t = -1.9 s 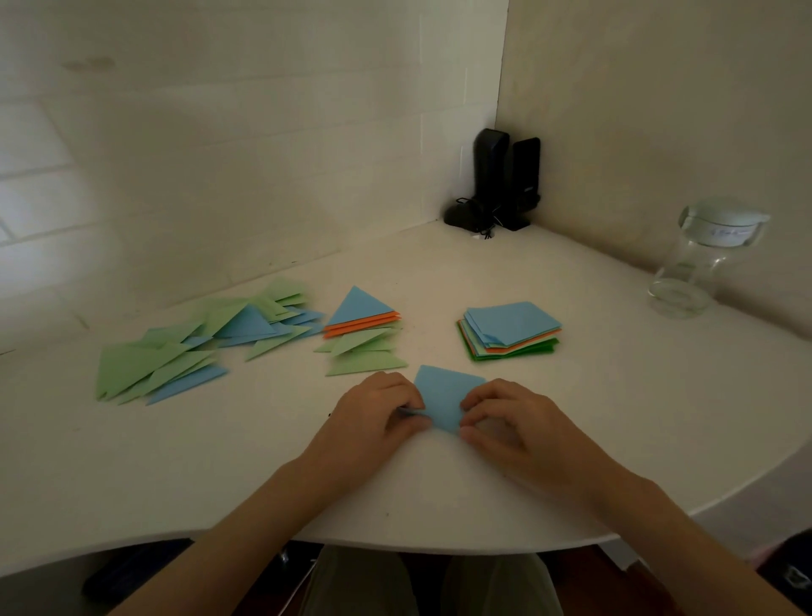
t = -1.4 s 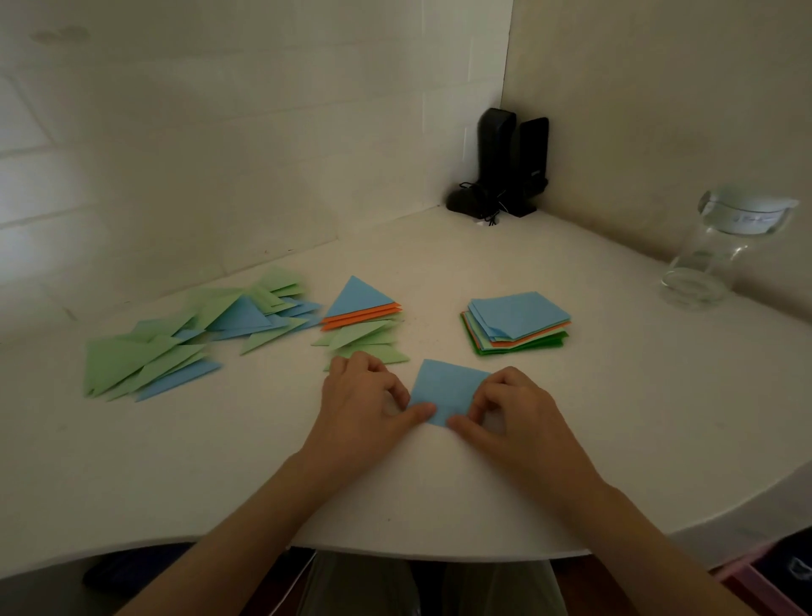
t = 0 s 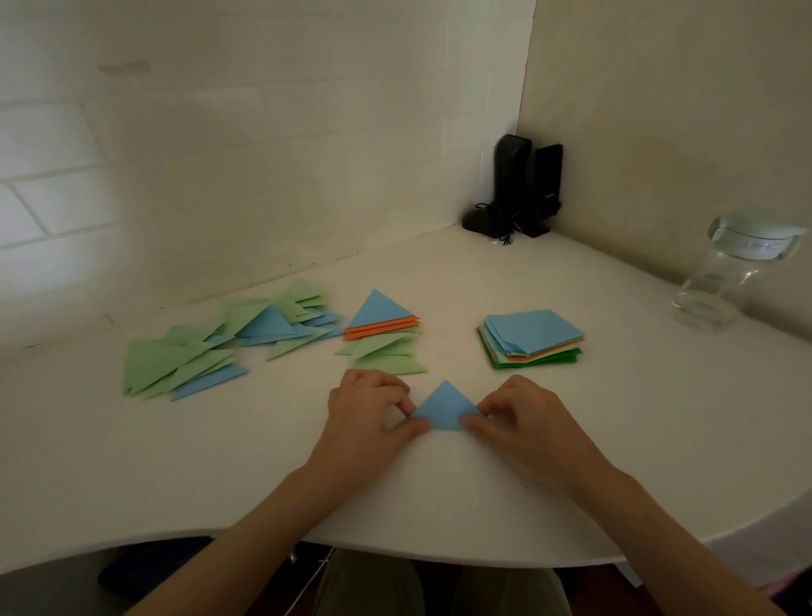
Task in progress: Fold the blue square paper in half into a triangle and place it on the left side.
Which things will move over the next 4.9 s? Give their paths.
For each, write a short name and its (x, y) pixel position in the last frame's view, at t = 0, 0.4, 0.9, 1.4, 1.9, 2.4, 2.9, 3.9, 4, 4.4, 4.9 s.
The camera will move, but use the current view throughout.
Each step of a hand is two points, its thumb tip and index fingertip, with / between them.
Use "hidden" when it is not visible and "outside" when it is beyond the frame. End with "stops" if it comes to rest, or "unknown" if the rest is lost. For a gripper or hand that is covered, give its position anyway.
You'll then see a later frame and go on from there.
blue square paper: (447, 409) (447, 404) (446, 413) (450, 410) (449, 411) (375, 296) (385, 311) (375, 301) stops
blue square paper: (535, 330) (535, 330) (535, 330) (535, 330) (535, 330) (535, 330) (524, 326) (462, 398) (463, 395) (459, 398) (455, 401)
left hand: (432, 415)/(415, 415) (445, 406)/(412, 408) (413, 407)/(396, 403) (441, 399)/(423, 375) (436, 418)/(430, 398) (354, 291)/(350, 287) (367, 308)/(357, 303) (442, 429)/(440, 428) (443, 431)/(439, 427) (435, 432)/(440, 420) (420, 443)/(442, 408)
right hand: (460, 414)/(471, 422) (448, 412)/(477, 411) (470, 422)/(476, 402) (473, 420)/(479, 404) (484, 423)/(484, 410) (519, 349)/(518, 344) (526, 343)/(525, 341) (446, 435)/(460, 443) (445, 436)/(458, 437) (454, 442)/(453, 418) (441, 430)/(448, 430)

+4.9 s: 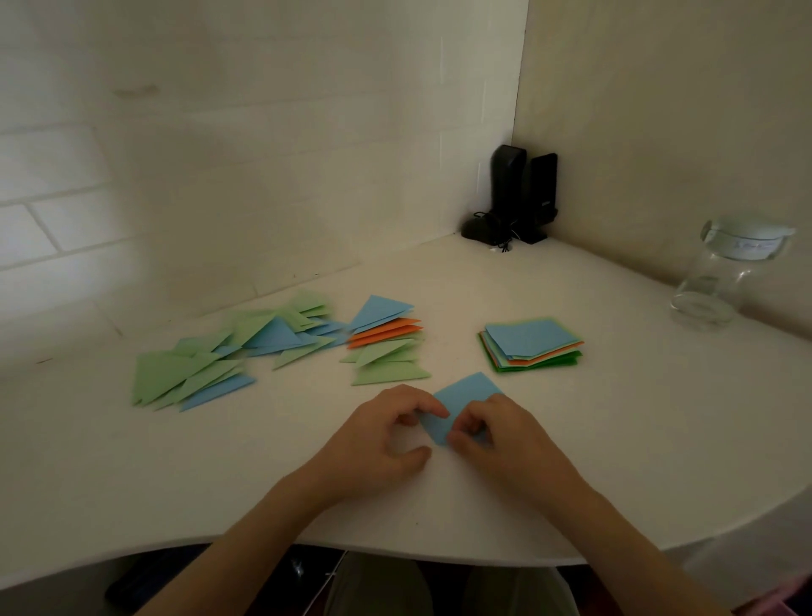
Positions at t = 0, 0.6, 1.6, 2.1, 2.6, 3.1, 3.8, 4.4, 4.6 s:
blue square paper: (459, 404) (458, 409) (456, 411) (476, 413) (452, 418) (451, 407) (449, 416) stops
left hand: (426, 447)/(447, 411) (450, 434)/(438, 431) (427, 417)/(411, 407) (485, 449)/(467, 428) (435, 439)/(431, 439) (449, 412)/(423, 413) (418, 413)/(408, 410) (461, 416)/(430, 388) (442, 404)/(438, 401)
right hand: (446, 433)/(453, 433) (468, 447)/(472, 444) (469, 441)/(481, 423) (536, 431)/(485, 372) (467, 428)/(466, 430) (450, 413)/(482, 432) (478, 424)/(492, 406) (479, 424)/(491, 413) (481, 427)/(492, 413)

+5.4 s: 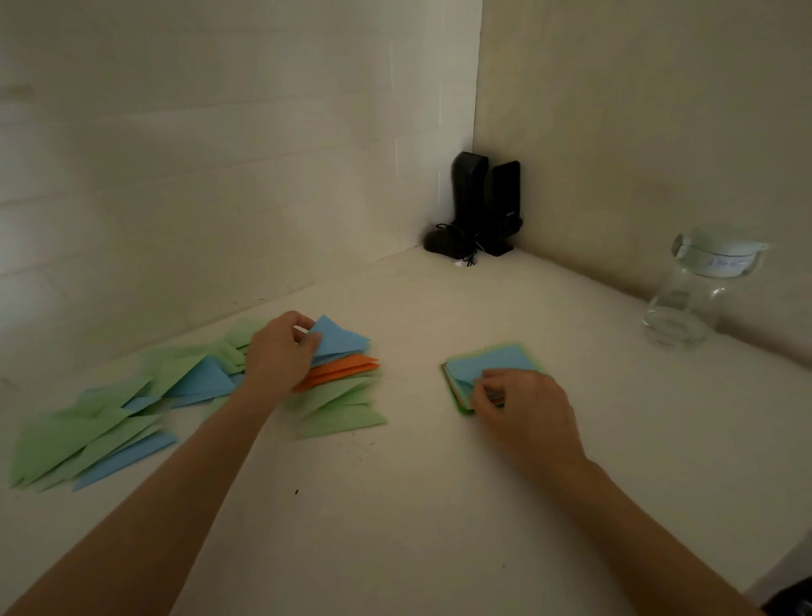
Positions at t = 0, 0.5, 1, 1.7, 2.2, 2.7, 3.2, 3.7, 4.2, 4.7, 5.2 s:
blue square paper: (492, 365) (487, 370) (445, 460) (441, 456) (442, 469) (424, 469) (424, 467) (428, 456) (432, 462) (439, 473) (412, 477)
left hand: (316, 331)/(310, 327) (331, 324)/(330, 315) (418, 500)/(417, 484) (436, 480)/(414, 472) (404, 480)/(413, 460) (398, 495)/(413, 472) (411, 483)/(397, 474) (424, 466)/(396, 466) (408, 464)/(392, 452) (400, 474)/(422, 474) (401, 491)/(398, 482)
right hand: (477, 382)/(477, 392) (495, 374)/(497, 371) (428, 495)/(430, 493) (436, 487)/(451, 470) (451, 473)/(448, 459) (434, 466)/(435, 474) (433, 512)/(444, 502) (433, 482)/(454, 495) (443, 489)/(450, 453) (475, 458)/(441, 430) (425, 485)/(429, 475)

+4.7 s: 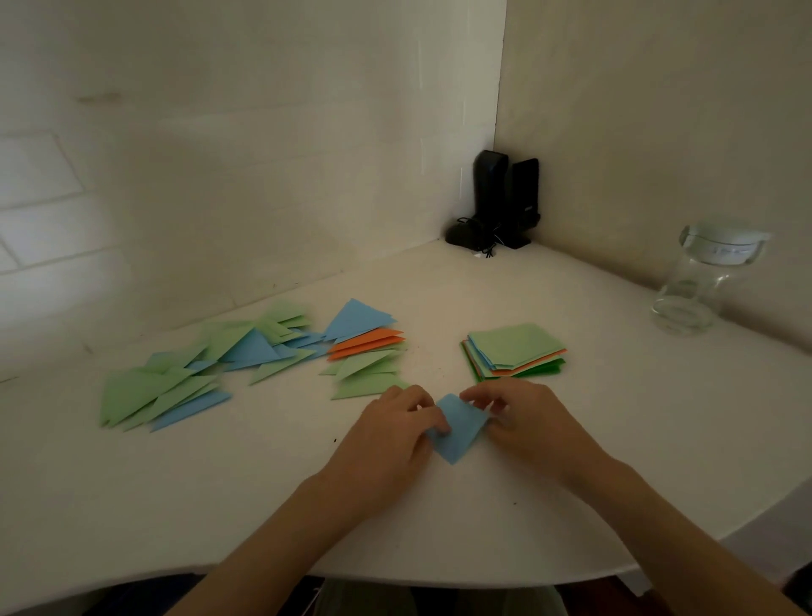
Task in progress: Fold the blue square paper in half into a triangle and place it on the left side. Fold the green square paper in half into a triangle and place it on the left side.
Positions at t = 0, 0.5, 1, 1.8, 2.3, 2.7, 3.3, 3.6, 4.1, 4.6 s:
blue square paper: (458, 427) (434, 428) (428, 416) (429, 427) (429, 428) (344, 311) (361, 323) (350, 319) stops
green square paper: (516, 345) (516, 345) (516, 345) (516, 345) (516, 345) (516, 345) (505, 335) (507, 330) (495, 371) (461, 413)
blue square paper: hidden hidden hidden hidden hidden hidden (485, 359) (491, 352) (474, 363) (492, 379)
left hand: (424, 427)/(442, 430) (424, 443)/(421, 436) (433, 417)/(405, 424) (412, 416)/(420, 398) (436, 435)/(421, 415) (343, 312)/(334, 302) (355, 323)/(338, 304) (374, 302)/(371, 285) (436, 410)/(440, 388) (441, 446)/(436, 440)
right hand: (489, 420)/(459, 396) (445, 439)/(449, 432) (428, 419)/(455, 428) (450, 432)/(468, 423) (453, 437)/(471, 429) (493, 368)/(502, 341) (493, 355)/(489, 362) (497, 337)/(497, 340) (483, 401)/(495, 397) (446, 450)/(455, 454)

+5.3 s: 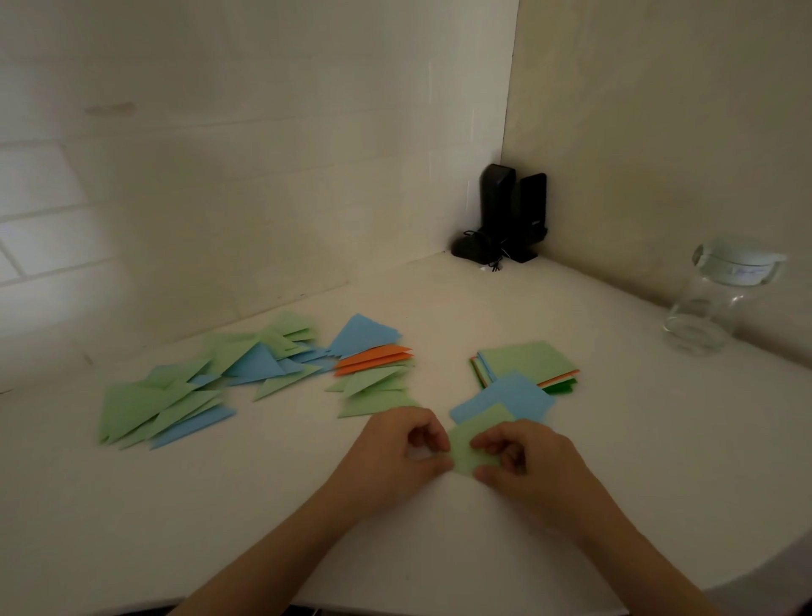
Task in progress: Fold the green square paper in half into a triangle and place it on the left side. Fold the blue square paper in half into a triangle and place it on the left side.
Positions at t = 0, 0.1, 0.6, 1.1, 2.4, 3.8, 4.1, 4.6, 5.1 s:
green square paper: (475, 439) (473, 441) (428, 466) (431, 462) (447, 474) (410, 459) (417, 460) (385, 416) (354, 333)
blue square paper: (509, 398) (509, 398) (509, 398) (509, 398) (509, 398) (509, 398) (509, 398) (494, 409) (444, 416)
left hand: (449, 459)/(444, 449) (446, 459)/(445, 449) (412, 483)/(421, 467) (422, 479)/(411, 473) (427, 503)/(437, 482) (382, 455)/(374, 453) (420, 451)/(412, 413) (375, 408)/(378, 389) (346, 330)/(337, 321)
right hand: (477, 472)/(474, 444) (478, 468)/(468, 444) (435, 486)/(439, 490) (442, 504)/(452, 492) (464, 459)/(440, 440) (436, 466)/(440, 449) (437, 467)/(441, 451) (511, 422)/(504, 415) (433, 456)/(444, 432)

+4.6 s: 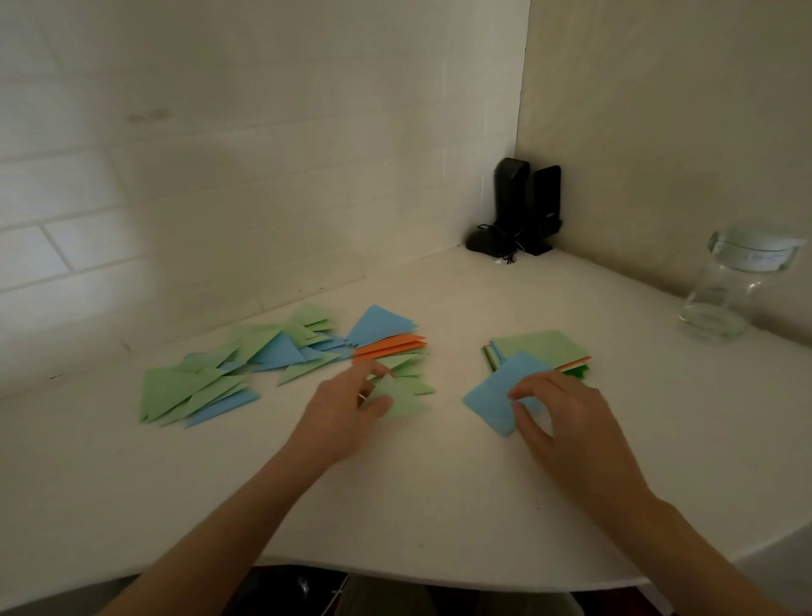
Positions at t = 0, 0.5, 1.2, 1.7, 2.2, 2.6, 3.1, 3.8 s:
green square paper: (400, 399) (370, 323) (364, 319) stops
blue square paper: (504, 392) (456, 397) (459, 392) (462, 408) (460, 417) (461, 417) (458, 424) (458, 417)
left hand: (390, 392)/(393, 374) (362, 320)/(354, 311) (454, 427)/(442, 420) (460, 435)/(443, 428) (433, 440)/(440, 421) (432, 449)/(445, 416) (442, 443)/(438, 443) (459, 437)/(428, 438)
right hand: (521, 405)/(515, 399) (445, 437)/(456, 416) (458, 423)/(467, 423) (449, 434)/(475, 438) (472, 434)/(467, 419) (459, 427)/(463, 434) (465, 469)/(468, 456) (458, 447)/(480, 457)

